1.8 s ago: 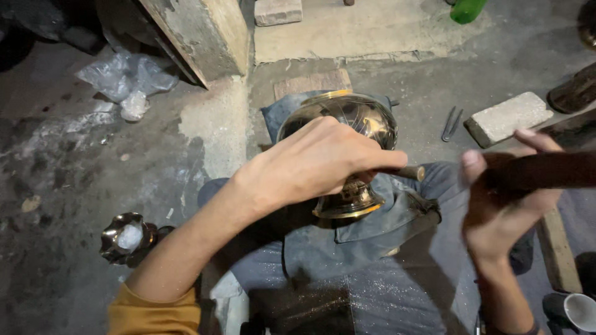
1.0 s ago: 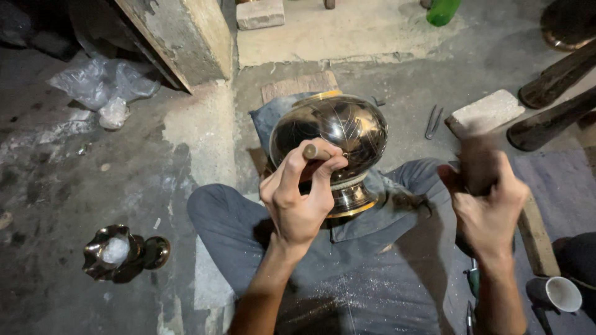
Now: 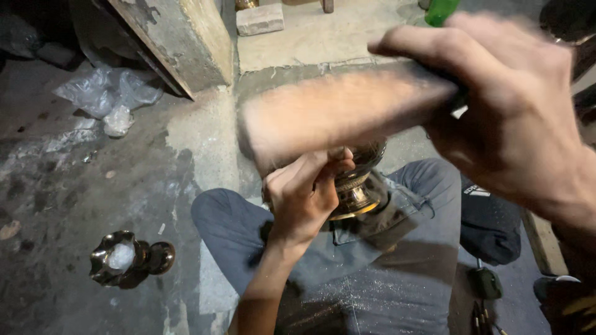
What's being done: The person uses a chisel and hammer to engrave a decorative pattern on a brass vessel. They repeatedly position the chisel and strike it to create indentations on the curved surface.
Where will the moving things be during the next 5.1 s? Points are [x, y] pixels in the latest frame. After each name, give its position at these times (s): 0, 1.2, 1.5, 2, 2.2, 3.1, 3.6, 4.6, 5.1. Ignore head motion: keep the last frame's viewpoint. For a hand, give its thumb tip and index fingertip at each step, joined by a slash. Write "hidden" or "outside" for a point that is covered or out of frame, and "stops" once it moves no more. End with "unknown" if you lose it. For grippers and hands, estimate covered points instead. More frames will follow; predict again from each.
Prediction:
small metal engraving chisel: hidden [260, 158] [199, 175] [220, 181] [223, 181] [225, 181] [225, 182] outside outside
flat wooden mallet stick: [359, 107] [439, 122] [518, 181] [423, 218] [381, 229] [358, 241] [495, 193] [452, 163] [448, 156]
left hand: [331, 165]/[340, 159] [270, 159]/[265, 157] [223, 169]/[209, 169] [230, 179]/[222, 176] [234, 180]/[225, 178] [234, 183]/[225, 176] [235, 178]/[226, 173] outside outside
right hand: [422, 98]/[374, 48] [466, 135]/[457, 80] [469, 194]/[484, 196] [433, 221]/[431, 191] [402, 218]/[391, 194] [388, 227]/[372, 202] [457, 192]/[468, 192] [432, 189]/[442, 179] [431, 184]/[445, 177]

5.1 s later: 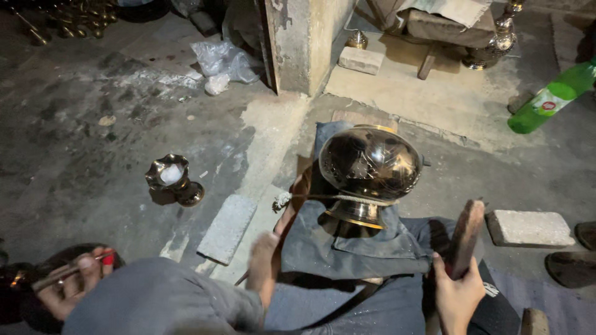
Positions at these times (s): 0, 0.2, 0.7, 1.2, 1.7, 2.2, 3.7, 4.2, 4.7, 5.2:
small metal engraving chisel: [67, 272] [77, 264] [100, 258] [139, 242] [231, 171] [320, 117] [366, 125] [361, 128] [348, 124] [333, 128]
flat wooden mallet stick: [465, 240] [466, 238] [462, 242] [453, 242] [518, 245] [454, 165] [422, 89] [373, 96] [364, 48] [338, 96]
left hand: [144, 237]/[119, 243] [255, 194]/[238, 188] [129, 242]/[110, 250] [158, 231]/[146, 239] [246, 176]/[234, 170] [323, 116]/[317, 113] [361, 135]/[368, 128] [362, 136]/[364, 128] [356, 133]/[353, 129] [345, 134]/[340, 132]
right hand: [437, 256]/[453, 258] [438, 253]/[456, 255] [434, 251]/[451, 257] [429, 249]/[449, 259] [465, 244]/[481, 250] [412, 184]/[428, 171] [431, 98]/[439, 53] [404, 97]/[389, 55] [384, 93]/[362, 50] [364, 91]/[334, 61]

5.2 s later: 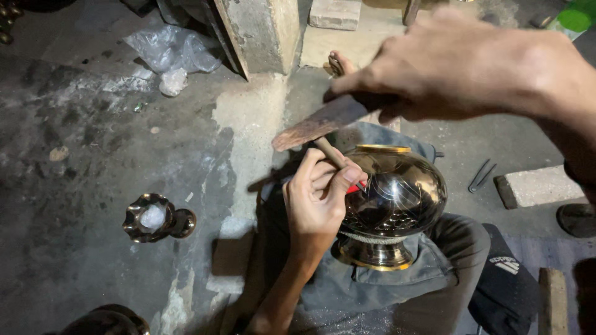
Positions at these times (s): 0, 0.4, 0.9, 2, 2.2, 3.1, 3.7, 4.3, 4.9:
small metal engraving chisel: [336, 159] [337, 163] [368, 146] [385, 150] [388, 151] [426, 181] [432, 191] [367, 144] [373, 149]
flat wooden mallet stick: [335, 117] [329, 126] [410, 63] [488, 48] [490, 59] [566, 185] [513, 207] [576, 163] [388, 98]
left hand: [353, 167]/[345, 162] [355, 161]/[347, 156] [374, 164]/[371, 152] [380, 166]/[384, 156] [380, 168]/[389, 156] [405, 188]/[436, 175] [397, 194]/[429, 188] [372, 154]/[371, 142] [373, 164]/[375, 154]
right hand: [370, 109]/[321, 69] [373, 113]/[323, 77] [433, 98]/[442, 49] [446, 119]/[444, 79] [468, 130]/[460, 66] [538, 201]/[534, 168] [516, 221]/[534, 189] [519, 171]/[520, 178] [433, 100]/[392, 55]

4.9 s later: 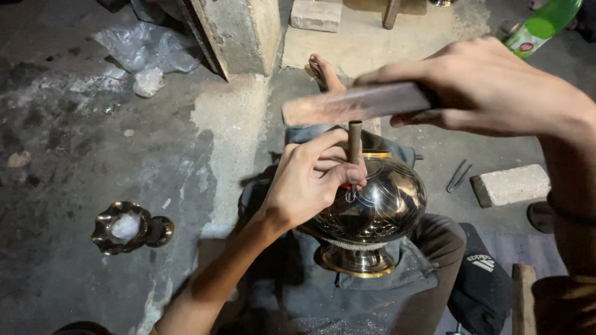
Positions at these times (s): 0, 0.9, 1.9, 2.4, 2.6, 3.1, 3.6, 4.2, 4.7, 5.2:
small metal engraving chisel: [354, 154] [401, 179] [363, 151] [365, 150] [361, 150] [349, 152] [336, 155] [357, 161] [384, 169] [416, 209]
flat wooden mallet stick: [368, 102] [536, 171] [503, 152] [438, 83] [403, 101] [376, 74] [327, 92] [466, 113] [523, 134] [546, 212]
left hand: [354, 169]/[356, 159] [376, 184]/[408, 170] [362, 162]/[369, 144] [364, 167]/[371, 149] [359, 163]/[365, 151] [354, 167]/[354, 155] [344, 167]/[340, 163] [361, 179]/[366, 162] [372, 172]/[394, 160] [388, 206]/[424, 203]
right hand: [412, 105]/[371, 59] [490, 184]/[496, 154] [455, 185]/[471, 154] [441, 123]/[445, 82] [418, 119]/[409, 87] [403, 106]/[380, 65] [391, 99]/[347, 76] [429, 161]/[434, 130] [470, 179]/[481, 154] [491, 203]/[504, 198]

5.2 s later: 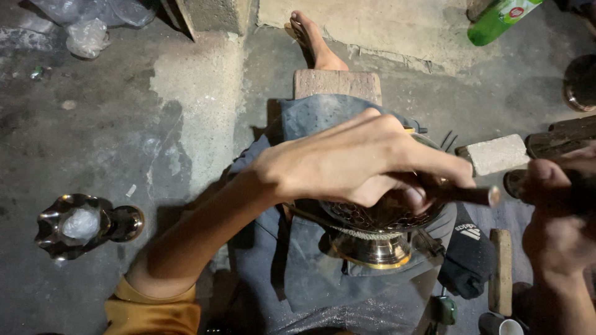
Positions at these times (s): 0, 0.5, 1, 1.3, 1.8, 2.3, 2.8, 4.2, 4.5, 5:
small metal engraving chisel: [456, 194] [417, 140] [402, 135] [407, 138] [420, 155] [408, 145] [428, 165] [441, 171] [425, 162] [379, 138]
flat wooden mallet stick: [570, 188] [519, 205] [516, 177] [581, 123] [477, 117] [541, 73] [580, 145] [566, 180] [502, 143] [525, 43]
left hand: [418, 191]/[468, 187] [417, 157]/[451, 149] [395, 148]/[408, 136] [388, 151]/[410, 138] [396, 166]/[415, 161] [397, 158]/[419, 136] [405, 172]/[435, 160] [403, 180]/[444, 175] [408, 177]/[432, 164] [373, 153]/[381, 143]
right hand: [510, 180]/[524, 174] [500, 202]/[523, 187] [471, 194]/[484, 183] [520, 144]/[534, 108] [514, 144]/[501, 79] [510, 123]/[508, 72] [510, 160]/[512, 103] [520, 171]/[536, 160] [509, 150]/[525, 126] [486, 108]/[453, 60]

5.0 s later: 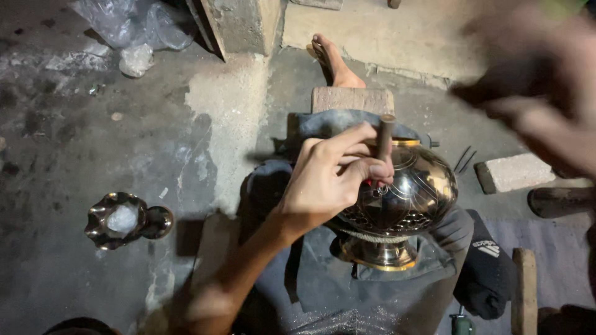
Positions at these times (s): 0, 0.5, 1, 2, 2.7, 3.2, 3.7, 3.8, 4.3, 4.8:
small metal engraving chisel: [384, 149] [348, 154] [340, 159] [380, 153] [426, 171] [444, 189] [418, 166] [417, 163] [431, 172] [434, 200]
flat wooden mallet stick: [521, 65] [321, 50] [276, 53] [384, 94] [558, 208] [566, 228] [569, 220] [570, 215] [531, 159] [536, 207]
left hand: [378, 162]/[385, 154] [361, 163]/[356, 163] [364, 166]/[354, 165] [377, 169]/[380, 167] [410, 185]/[443, 169] [412, 196]/[451, 183] [407, 174]/[438, 164] [404, 170]/[434, 159] [399, 174]/[431, 167] [408, 202]/[447, 193]
right hand: [488, 123]/[455, 80] [404, 90]/[374, 70] [337, 69]/[312, 16] [429, 106]/[380, 59] [493, 221]/[516, 190] [498, 215]/[522, 195] [512, 210]/[527, 184] [518, 212]/[521, 177] [536, 189]/[540, 151] [540, 223]/[554, 187]

